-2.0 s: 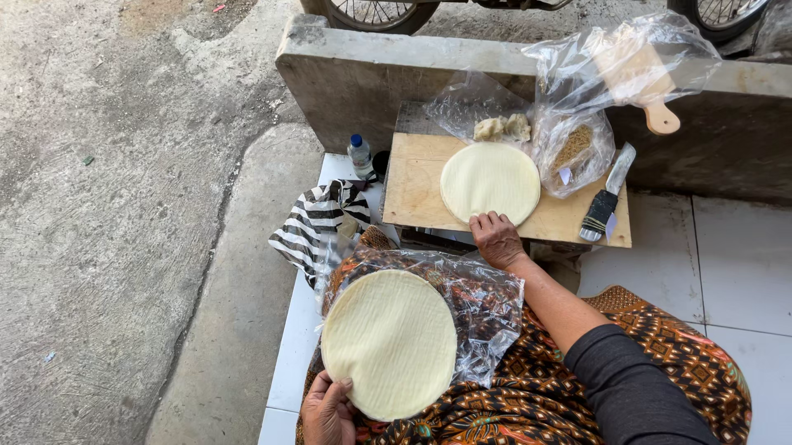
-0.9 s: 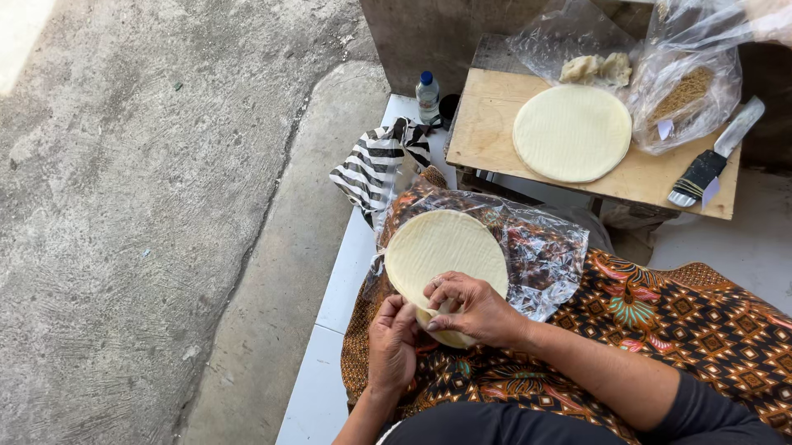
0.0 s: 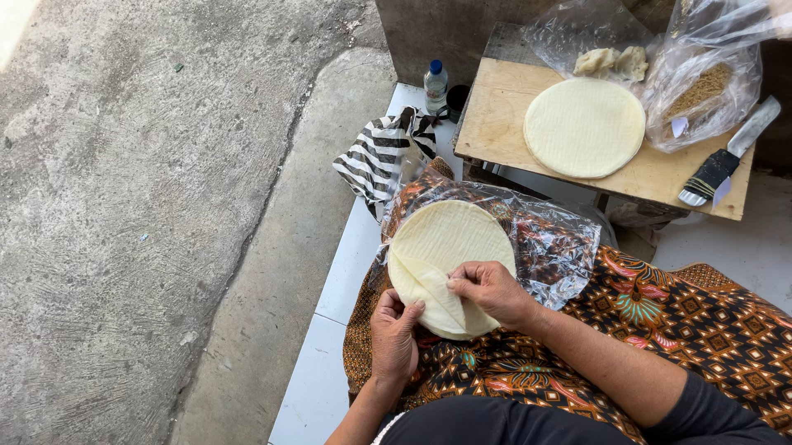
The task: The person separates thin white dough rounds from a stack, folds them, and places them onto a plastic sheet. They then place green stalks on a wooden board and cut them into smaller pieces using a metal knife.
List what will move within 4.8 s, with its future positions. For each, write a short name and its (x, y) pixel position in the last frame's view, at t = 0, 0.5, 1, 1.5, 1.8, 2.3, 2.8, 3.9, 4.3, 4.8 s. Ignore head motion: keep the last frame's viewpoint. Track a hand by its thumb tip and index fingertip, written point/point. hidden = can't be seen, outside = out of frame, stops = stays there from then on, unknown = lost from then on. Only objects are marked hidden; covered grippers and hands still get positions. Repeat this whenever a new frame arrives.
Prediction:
stack of thin white dough rounds: (452, 265) (456, 265) (439, 291) (443, 302) (439, 289) (440, 284) (439, 285) (443, 280) (441, 277) (452, 256)
thin white dough round: (453, 257) (458, 258) (462, 263) (508, 226) (545, 203) (611, 97) (609, 110) (587, 125) (589, 121) (591, 109)
thin white dough round: hidden hidden hidden (424, 270) (429, 264) (442, 276) (443, 275) (450, 269) (450, 268) (458, 245)
left hand: (420, 300)/(414, 294) (427, 300)/(421, 293) (412, 301)/(406, 290) (397, 300)/(394, 290) (394, 300)/(391, 287) (405, 303)/(397, 291) (403, 304)/(393, 292) (406, 296)/(397, 284) (405, 294)/(397, 283) (415, 280)/(415, 269)
right hand: (447, 283)/(450, 293) (444, 286)/(448, 289) (491, 245)/(480, 245) (568, 192)/(559, 196) (619, 152)/(604, 151) (664, 85)/(666, 65) (583, 149)/(575, 141) (557, 174)/(560, 157) (556, 170)/(568, 153) (445, 307)/(441, 270)

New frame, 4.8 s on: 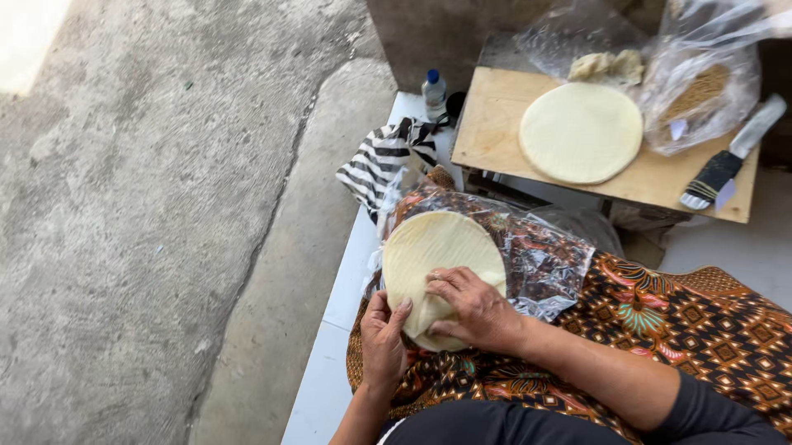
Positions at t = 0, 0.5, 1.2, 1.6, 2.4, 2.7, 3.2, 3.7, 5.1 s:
stack of thin white dough rounds: (442, 277) (443, 281) (464, 302) (449, 288) (448, 284) (450, 284) (457, 271) stops
thin white dough round: (442, 272) (441, 269) (545, 198) (628, 79) (574, 132) (575, 134) (573, 125) stops
thin white dough round: hidden hidden (464, 302) (449, 288) (448, 284) (450, 284) (457, 271) (455, 262) (455, 265)
left hand: (406, 301)/(406, 290) (396, 303)/(403, 293) (414, 310)/(409, 303) (410, 312)/(404, 303) (410, 310)/(401, 301) (411, 309)/(402, 299) (421, 297)/(418, 288) (422, 300)/(424, 284) (429, 299)/(423, 292)
right hand: (434, 329)/(430, 292) (440, 307)/(430, 286) (585, 135)/(580, 136) (636, 20)/(641, 19) (559, 181)/(548, 164) (555, 185)/(548, 165) (477, 276)/(473, 254) (441, 306)/(442, 290) (448, 289)/(449, 285)

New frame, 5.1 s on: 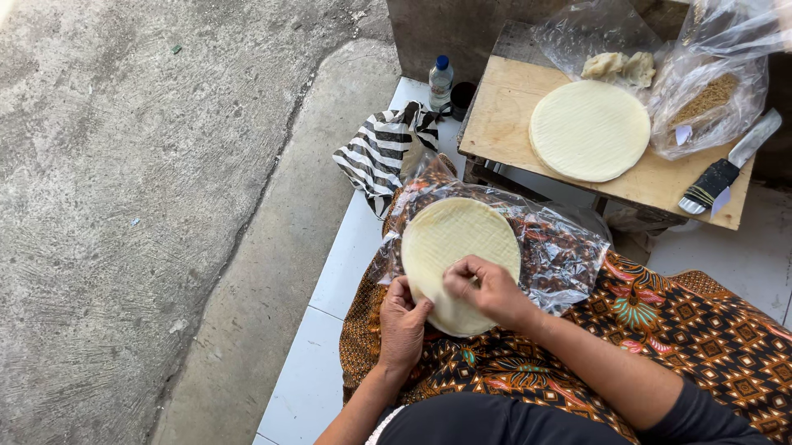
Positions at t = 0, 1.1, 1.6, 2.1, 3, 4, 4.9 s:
stack of thin white dough rounds: (460, 263) (451, 308) (448, 281) (440, 277) (444, 277) (454, 265) (454, 241)
thin white dough round: (460, 261) (511, 257) (540, 205) (637, 68) (589, 129) (588, 118) (588, 118)
thin white dough round: hidden hidden (448, 282) (439, 278) (443, 278) (453, 266) (454, 241)
left hand: (432, 293)/(426, 286) (391, 297)/(392, 295) (389, 296)/(390, 293) (391, 295)/(388, 291) (397, 291)/(393, 285) (404, 281)/(404, 270) (419, 281)/(417, 277)
right hand: (452, 285)/(452, 281) (537, 205)/(534, 211) (596, 142)/(587, 152) (611, 92)/(616, 102) (550, 168)/(553, 153) (548, 172)/(552, 160) (437, 297)/(438, 286)

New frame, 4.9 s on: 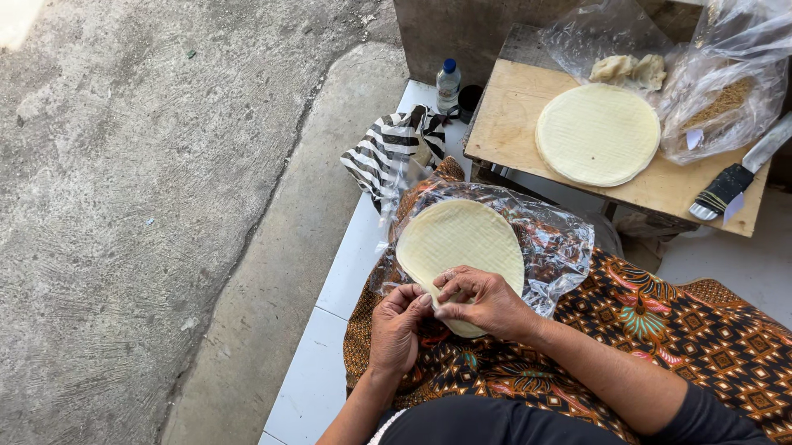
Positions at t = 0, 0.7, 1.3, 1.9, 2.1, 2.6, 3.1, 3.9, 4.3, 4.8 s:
stack of thin white dough rounds: (460, 260) (464, 265) (464, 271) (463, 272) (448, 287) (440, 309) (448, 278) stops
thin white dough round: (460, 260) (464, 262) (467, 263) (468, 266) (474, 270) (525, 272) (655, 191) (451, 261) stops
left hand: (424, 298)/(423, 294) (433, 310)/(431, 307) (413, 290)/(409, 293) (431, 297)/(429, 289) (406, 292)/(402, 288) (390, 293)/(387, 287) (406, 290)/(404, 282) (421, 300)/(419, 296) (428, 304)/(427, 304) (432, 306)/(436, 303)
right hand: (441, 315)/(443, 303) (436, 297)/(437, 291) (461, 276)/(456, 283) (445, 289)/(440, 281) (474, 260)/(464, 258) (556, 221)/(548, 222) (683, 158)/(682, 166) (445, 320)/(437, 308) (450, 313)/(447, 313) (447, 310)/(444, 308)

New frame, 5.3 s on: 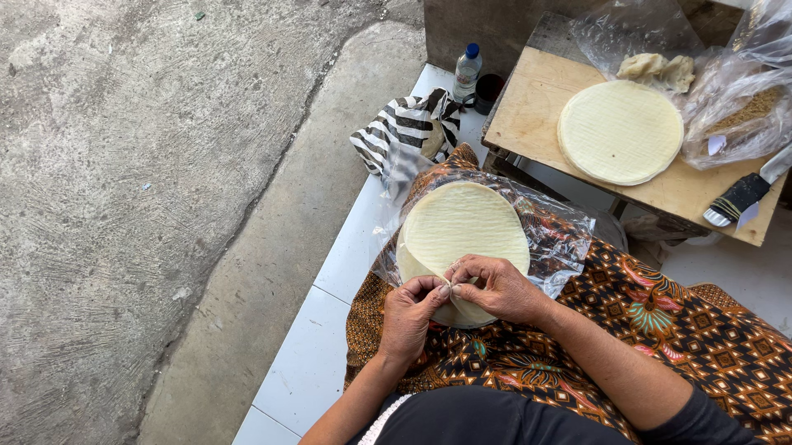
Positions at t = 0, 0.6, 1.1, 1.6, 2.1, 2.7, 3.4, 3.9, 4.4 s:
thin white dough round: (465, 244) (466, 243) (467, 245) (468, 244) (470, 246) (482, 247) (481, 246) (475, 255) (471, 258)
left hand: (444, 289)/(449, 288) (443, 284)/(446, 286) (443, 284)/(448, 285) (438, 283)/(440, 282) (435, 276)/(433, 283) (429, 277)/(423, 273) (443, 277)/(442, 276) (425, 267)/(426, 266) (428, 260)/(426, 250)
right hand: (456, 292)/(454, 291) (459, 287)/(453, 287) (463, 280)/(461, 281) (455, 280)/(452, 275) (462, 277)/(459, 277) (456, 272)/(454, 271) (449, 280)/(455, 250) (463, 265)/(456, 260) (464, 267)/(458, 266)

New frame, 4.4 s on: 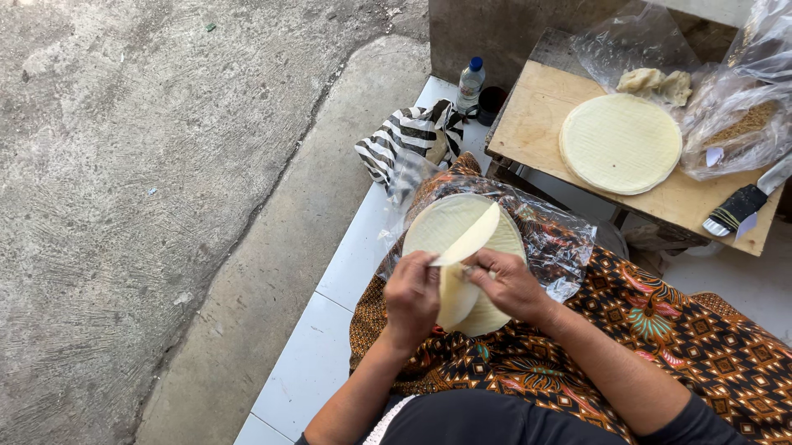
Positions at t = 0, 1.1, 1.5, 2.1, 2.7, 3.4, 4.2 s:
thin white dough round: (476, 261) (476, 262) (476, 262) (479, 260) (569, 247) (625, 140) (624, 136)
thin white dough round: hidden hidden (424, 261) (432, 253) (438, 249) (445, 249) (521, 194)
left hand: (434, 262)/(432, 252) (430, 255)/(431, 250) (394, 238)/(399, 237) (431, 245)/(434, 234) (392, 260)/(394, 250) (412, 265)/(409, 252) (517, 186)/(516, 175)
right hand: (469, 270)/(463, 270) (476, 262)/(469, 259) (504, 241)/(493, 241) (478, 245)/(472, 231) (631, 222)/(620, 208) (602, 172)/(598, 161) (614, 159)/(617, 153)

